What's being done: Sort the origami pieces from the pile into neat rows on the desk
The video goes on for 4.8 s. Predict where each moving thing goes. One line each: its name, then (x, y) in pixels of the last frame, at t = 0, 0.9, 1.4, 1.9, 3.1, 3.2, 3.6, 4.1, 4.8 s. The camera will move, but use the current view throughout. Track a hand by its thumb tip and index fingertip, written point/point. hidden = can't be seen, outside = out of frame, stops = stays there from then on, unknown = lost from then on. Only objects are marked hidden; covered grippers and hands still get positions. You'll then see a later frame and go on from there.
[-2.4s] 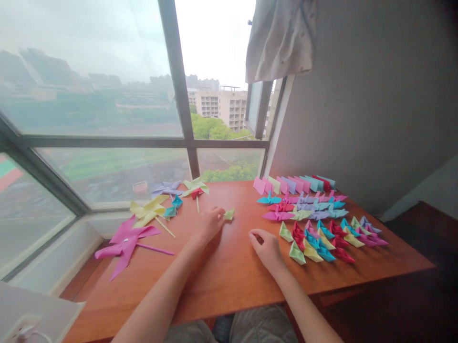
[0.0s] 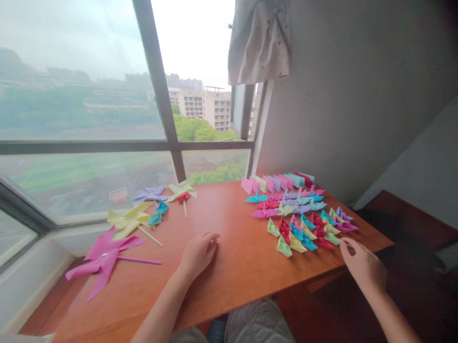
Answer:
pale blue paper boat: (155, 220) (155, 221) (154, 221) (203, 228) (235, 239) (237, 239) (321, 227) (349, 240) (345, 237)
left hand: (215, 243)/(221, 240) (165, 226)/(168, 221) (150, 226)/(153, 223) (190, 231)/(196, 231) (214, 244)/(220, 240) stops
right hand: (342, 245)/(341, 241) (240, 250)/(235, 251) (240, 250)/(235, 252) (241, 246)/(237, 243) (246, 241)/(243, 245) (249, 242)/(246, 245) (333, 237)/(332, 234) (361, 248)/(360, 248) (310, 232)/(306, 228)

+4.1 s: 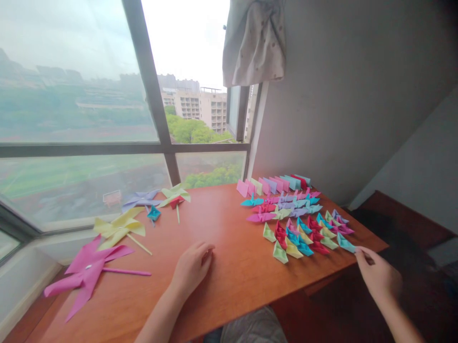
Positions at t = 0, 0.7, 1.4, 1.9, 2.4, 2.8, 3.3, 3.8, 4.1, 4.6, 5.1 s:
bright blue paper boat: (154, 214) (154, 214) (154, 214) (155, 214) (160, 214) (182, 214) (216, 247) (217, 245) (236, 237) (356, 234) (357, 240)
left hand: (210, 254)/(216, 252) (210, 253)/(216, 249) (182, 228)/(185, 223) (159, 217)/(157, 217) (157, 218)/(159, 219) (171, 220)/(175, 217) (204, 249)/(211, 249) (202, 248)/(207, 242) (203, 253)/(208, 249) stops
right hand: (358, 252)/(357, 252) (306, 238)/(302, 234) (225, 248)/(220, 251) (225, 248)/(220, 250) (225, 248)/(220, 251) (227, 245)/(221, 247) (234, 235)/(230, 232) (229, 240)/(226, 242) (250, 237)/(247, 237) (371, 241)/(371, 240) (372, 248)/(371, 247)

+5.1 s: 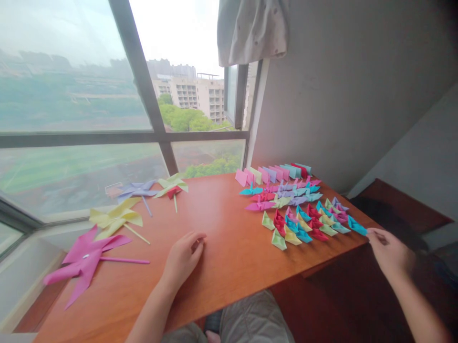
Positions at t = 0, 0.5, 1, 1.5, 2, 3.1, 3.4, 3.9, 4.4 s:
red paper boat: (174, 191) (174, 191) (174, 191) (174, 191) (174, 191) (174, 191) (176, 190) (186, 196) (218, 258)
left hand: (202, 243)/(206, 240) (202, 243)/(206, 241) (202, 242)/(207, 241) (204, 242)/(207, 241) (193, 230)/(199, 227) (174, 193)/(172, 193) (175, 192)/(174, 193) (181, 195)/(186, 194) (213, 253)/(217, 253)
right hand: (370, 234)/(369, 233) (359, 232)/(358, 232) (362, 232)/(360, 231) (365, 228)/(363, 226) (249, 244)/(243, 244) (230, 257)/(224, 261) (230, 257)/(224, 261) (230, 255)/(224, 259) (233, 253)/(229, 246)

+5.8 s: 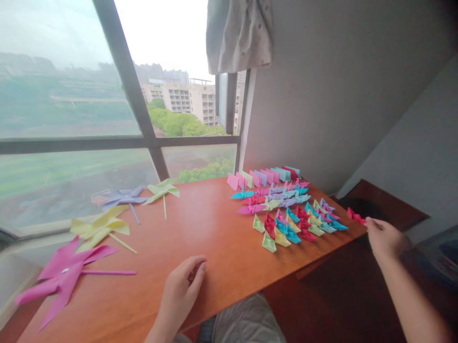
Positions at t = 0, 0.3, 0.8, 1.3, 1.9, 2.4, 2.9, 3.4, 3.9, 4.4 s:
light green paper pinwheel: (162, 191) (162, 191) (162, 191) (162, 191) (162, 191) (162, 191) (184, 194) (208, 206) (217, 212) (212, 200)
left hand: (204, 267)/(207, 264) (204, 267)/(207, 263) (205, 267)/(208, 264) (205, 268)/(208, 265) (188, 244)/(193, 242) unknown

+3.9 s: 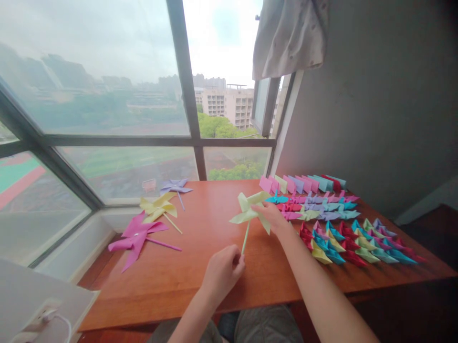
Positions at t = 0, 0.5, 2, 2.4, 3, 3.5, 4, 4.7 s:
light green paper pinwheel: (251, 210) (246, 198) (252, 183) stops
magenta paper pinwheel: (136, 236) (136, 236) (136, 236) (136, 236) (136, 237) (167, 207) (248, 201) (249, 200)
left hand: (240, 258)/(238, 265) (241, 238)/(240, 244) (209, 217)/(206, 221) unknown
right hand: (250, 206)/(251, 207) (260, 201)/(260, 201) (253, 247)/(245, 244) (252, 248)/(245, 247) (252, 250)/(245, 249) (251, 248)/(245, 246) (244, 226)/(240, 234) (247, 221)/(247, 231)

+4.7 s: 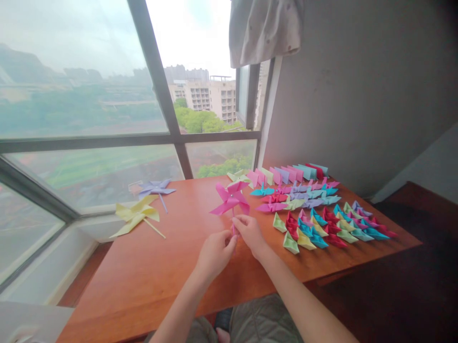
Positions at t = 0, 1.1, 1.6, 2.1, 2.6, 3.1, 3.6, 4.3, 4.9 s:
yellow paper pinwheel: (137, 213) (137, 213) (137, 213) (134, 217) (155, 206) (225, 206) (238, 210) (233, 209) (233, 209)
lavender paper pinwheel: (157, 189) (157, 189) (157, 189) (157, 189) (157, 189) (157, 189) (157, 189) (155, 191) (203, 184)
left hand: (236, 236)/(234, 251) (220, 238)/(214, 249) (200, 230)/(198, 239) (154, 229)/(152, 234) (169, 236)/(168, 243) (230, 244)/(229, 248) (225, 247)/(222, 256) (171, 206)/(166, 205) (209, 222)/(208, 230)
right hand: (233, 219)/(233, 228) (246, 209)/(247, 209) (239, 213)/(242, 214) (233, 227)/(235, 230) (214, 238)/(212, 241) (232, 228)/(231, 234) (247, 224)/(250, 230) (239, 234)/(241, 242) (223, 222)/(223, 228)

